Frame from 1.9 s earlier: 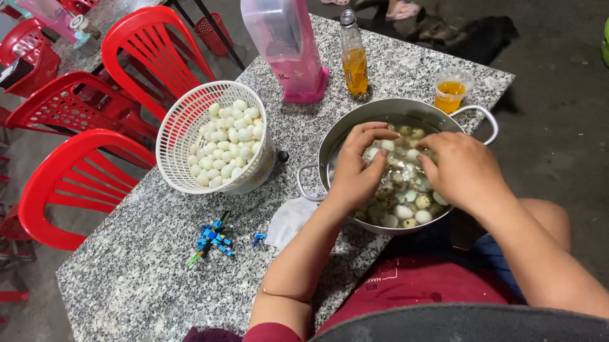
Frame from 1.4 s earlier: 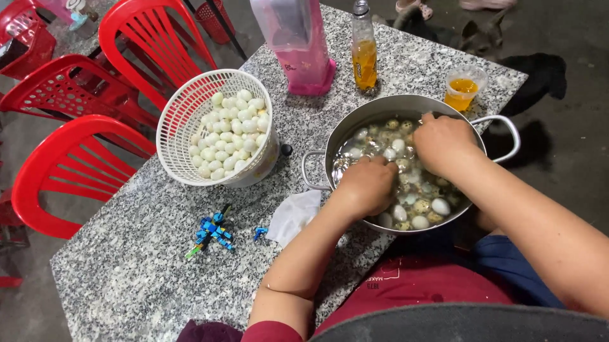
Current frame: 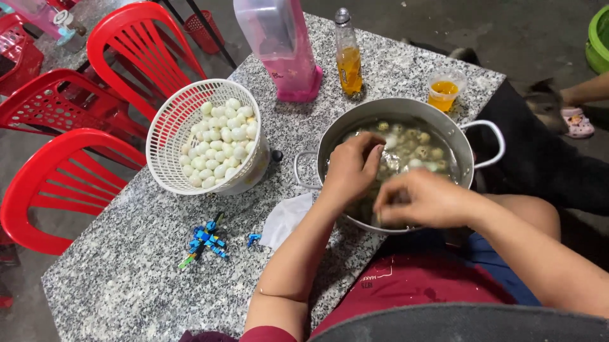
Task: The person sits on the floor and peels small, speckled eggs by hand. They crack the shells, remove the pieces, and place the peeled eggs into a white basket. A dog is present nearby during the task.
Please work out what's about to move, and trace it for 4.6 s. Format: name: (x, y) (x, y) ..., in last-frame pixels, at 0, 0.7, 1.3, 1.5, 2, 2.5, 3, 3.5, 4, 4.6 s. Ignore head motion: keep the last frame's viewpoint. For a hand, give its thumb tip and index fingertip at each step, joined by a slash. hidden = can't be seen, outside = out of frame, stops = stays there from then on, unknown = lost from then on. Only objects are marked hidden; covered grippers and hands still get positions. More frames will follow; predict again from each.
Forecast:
left hand: (381, 148)/(383, 142) (404, 158)/(398, 141) (405, 160)/(399, 140) (405, 162)/(399, 142) (403, 160)/(399, 139) (402, 160)/(398, 145) (404, 163)/(402, 147) (405, 162)/(402, 144) (410, 163)/(406, 148) (411, 161)/(411, 136)
right hand: (380, 220)/(378, 215) (410, 145)/(404, 142) (412, 153)/(408, 146) (412, 157)/(410, 149) (416, 153)/(415, 147) (408, 152)/(405, 150) (415, 152)/(414, 153) (433, 148)/(428, 151) (412, 155)/(415, 156) (415, 151)/(417, 149)

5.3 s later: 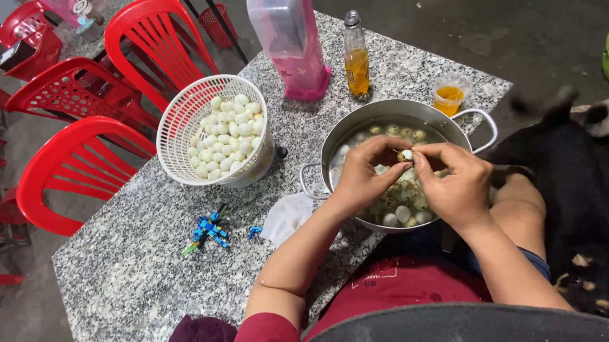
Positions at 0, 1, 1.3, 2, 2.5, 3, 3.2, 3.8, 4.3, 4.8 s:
speckled quail egg: (405, 155) (406, 152) (404, 154) (408, 156) (405, 151) (403, 159) (372, 157) (375, 152) (415, 141) (410, 145)
left hand: (409, 163)/(408, 142) (407, 162)/(416, 140) (411, 161)/(409, 138) (414, 162)/(413, 141) (411, 160)/(406, 140) (409, 167)/(399, 149) (375, 163)/(364, 147) (381, 157)/(375, 141) (413, 151)/(413, 131) (411, 153)/(411, 134)
right hand: (415, 152)/(414, 153) (431, 147)/(430, 151) (422, 153)/(420, 153) (421, 150)/(420, 148) (418, 153)/(419, 149) (415, 156)/(405, 147) (387, 152)/(377, 143) (382, 146)/(379, 144) (439, 133)/(432, 133) (429, 139)/(423, 136)

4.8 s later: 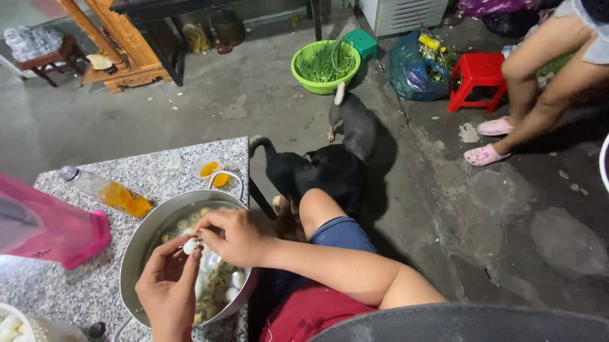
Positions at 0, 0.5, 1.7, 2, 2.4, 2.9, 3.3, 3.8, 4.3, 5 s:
speckled quail egg: (191, 246) (192, 245) (163, 252) (175, 257) (185, 251) (180, 251) (183, 250) (190, 247) stops
left hand: (198, 251)/(187, 238) (200, 250)/(183, 240) (164, 257)/(157, 241) (184, 259)/(171, 242) (193, 251)/(185, 242) (188, 248)/(181, 240) (189, 252)/(181, 239) (186, 253)/(179, 237) (190, 254)/(178, 242) (194, 250)/(182, 238)
right hand: (201, 231)/(195, 232) (198, 233)/(196, 235) (194, 241)/(190, 243) (179, 250)/(175, 247) (191, 240)/(184, 243) (190, 240)/(183, 243) (193, 240)/(186, 240) (202, 230)/(198, 231) (206, 223)/(204, 229) (205, 228)/(203, 230)

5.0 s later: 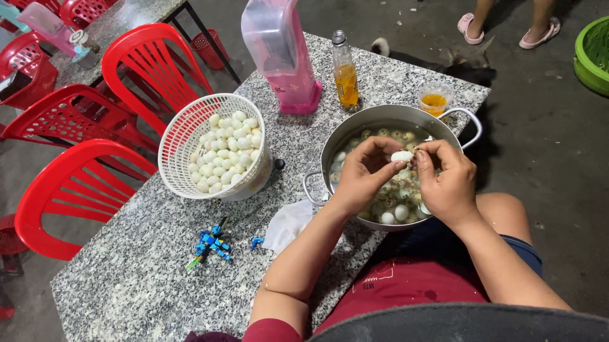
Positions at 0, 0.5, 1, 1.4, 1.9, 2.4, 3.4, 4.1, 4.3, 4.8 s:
left hand: (407, 163)/(403, 145) (407, 166)/(404, 147) (401, 157)/(405, 142) (404, 164)/(402, 148) (407, 164)/(407, 149) (406, 164)/(407, 148) (410, 167)/(409, 149) (405, 162)/(410, 145) (403, 163)/(409, 147) (383, 170)/(397, 162)
right hand: (422, 151)/(418, 151) (414, 152)/(416, 153) (423, 150)/(419, 151) (436, 146)/(427, 150) (417, 150)/(417, 152) (421, 150)/(419, 152) (427, 148)/(424, 153) (419, 154)/(415, 152) (428, 150)/(423, 149) (408, 166)/(399, 160)

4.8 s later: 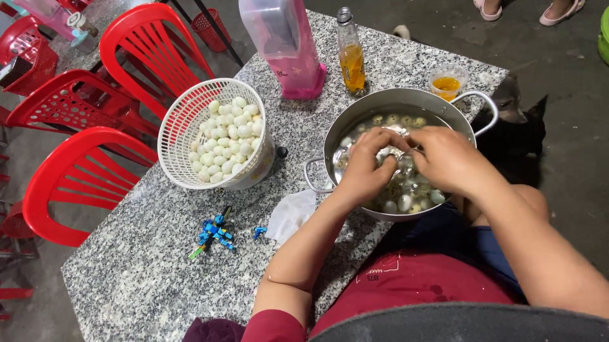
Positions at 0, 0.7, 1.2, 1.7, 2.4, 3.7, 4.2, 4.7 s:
speckled quail egg: hidden hidden hidden (419, 146) (404, 147) (407, 144) stops
left hand: (391, 159)/(406, 151) (389, 143)/(391, 140) (391, 139)/(392, 137) (412, 156)/(417, 137) (404, 153)/(404, 141) (409, 154)/(410, 135) stops
right hand: (418, 154)/(409, 148) (400, 151)/(400, 142) (392, 185)/(399, 181) (431, 135)/(423, 135) (419, 144)/(416, 146) (417, 141)/(418, 137) (418, 145)/(418, 142) (420, 142)/(422, 140)

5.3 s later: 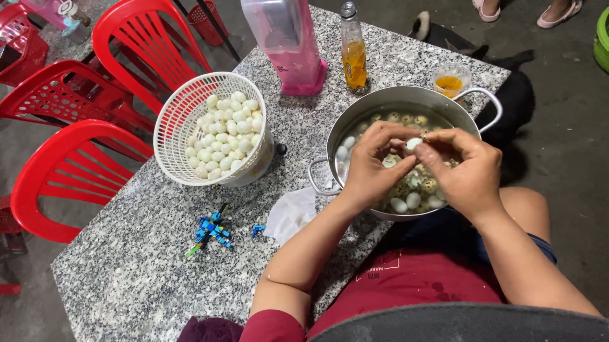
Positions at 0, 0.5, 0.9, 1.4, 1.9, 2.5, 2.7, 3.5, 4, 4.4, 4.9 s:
left hand: (419, 154)/(418, 134) (421, 156)/(417, 145) (420, 155)/(409, 145) (416, 152)/(417, 133) (420, 157)/(418, 139) (420, 155)/(421, 140) (421, 156)/(420, 140) (420, 155)/(423, 131) (423, 156)/(414, 138) (419, 155)/(416, 141) (423, 157)/(417, 146)
right hand: (419, 147)/(426, 139) (432, 141)/(428, 137) (426, 145)/(422, 143) (450, 132)/(443, 141) (433, 141)/(432, 141) (423, 148)/(427, 139) (431, 143)/(430, 142) (427, 144)/(432, 138) (442, 138)/(431, 143) (423, 148)/(427, 140) (434, 144)/(429, 142)

